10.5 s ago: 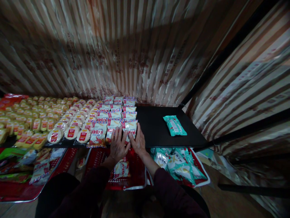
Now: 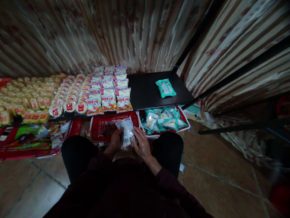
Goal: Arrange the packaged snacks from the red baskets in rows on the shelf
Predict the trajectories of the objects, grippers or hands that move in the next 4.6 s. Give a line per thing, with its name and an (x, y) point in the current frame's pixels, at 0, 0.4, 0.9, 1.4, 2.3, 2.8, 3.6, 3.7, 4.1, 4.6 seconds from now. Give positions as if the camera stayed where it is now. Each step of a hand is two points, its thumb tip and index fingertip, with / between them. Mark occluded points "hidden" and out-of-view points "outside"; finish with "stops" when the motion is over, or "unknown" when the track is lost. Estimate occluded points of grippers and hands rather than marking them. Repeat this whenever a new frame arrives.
white snack packet with striped edges: (126, 132) (127, 132) (131, 133) (133, 132) (137, 130) (143, 126) (149, 105) (149, 103) (150, 92) (146, 81)
left hand: (124, 128)/(125, 125) (124, 129)/(128, 126) (128, 128)/(133, 125) unknown
right hand: (132, 139)/(131, 131) (133, 138)/(132, 129) (138, 136)/(136, 128) (141, 135)/(140, 127) (133, 140)/(138, 125) (142, 134)/(146, 123) (150, 112)/(151, 106) (150, 110)/(151, 105) (150, 98)/(150, 95) (148, 86)/(148, 82)

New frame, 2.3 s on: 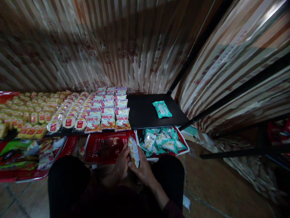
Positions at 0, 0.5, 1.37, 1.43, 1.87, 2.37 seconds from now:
white snack packet with striped edges: (134, 152) (140, 147) (146, 126) (146, 124) (146, 113) (143, 103)
left hand: (131, 147)/(131, 141) (135, 148)/(135, 141) (142, 134)/(142, 125) (141, 133)/(142, 123) (143, 122)/(142, 113) (143, 111)/(141, 104)
right hand: (130, 163)/(135, 146) (139, 156)/(143, 144) (147, 133)/(148, 127) (147, 131)/(147, 125) (147, 119)/(147, 115) (145, 107)/(145, 104)

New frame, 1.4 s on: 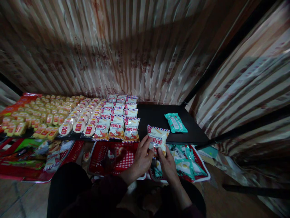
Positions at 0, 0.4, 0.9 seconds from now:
white snack packet with striped edges: (158, 139) (158, 127) (155, 115)
left hand: (152, 150)/(153, 138) (155, 137)/(153, 126) (155, 125)/(152, 116)
right hand: (158, 148)/(159, 140) (159, 134)/(159, 129) (157, 120)/(157, 116)

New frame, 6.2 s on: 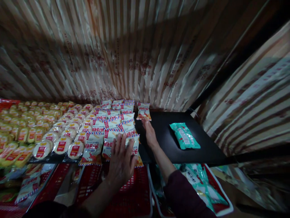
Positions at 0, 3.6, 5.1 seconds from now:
left hand: (134, 154)/(133, 139) (152, 124)/(153, 123) unknown

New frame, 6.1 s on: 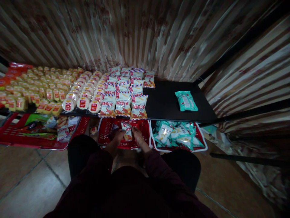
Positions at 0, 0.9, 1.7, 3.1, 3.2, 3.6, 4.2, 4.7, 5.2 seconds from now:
white snack packet with striped edges: (128, 131) (133, 135) (152, 139) (169, 130) (169, 130) (171, 126) (175, 124) (170, 124) (169, 122)
right hand: (131, 127)/(130, 126) (137, 135)/(137, 127) (155, 142)/(155, 129) (179, 131)/(174, 127) (179, 131)/(173, 126) (179, 129)/(175, 124) (180, 132)/(178, 123) (169, 135)/(175, 125) (167, 137)/(168, 127)

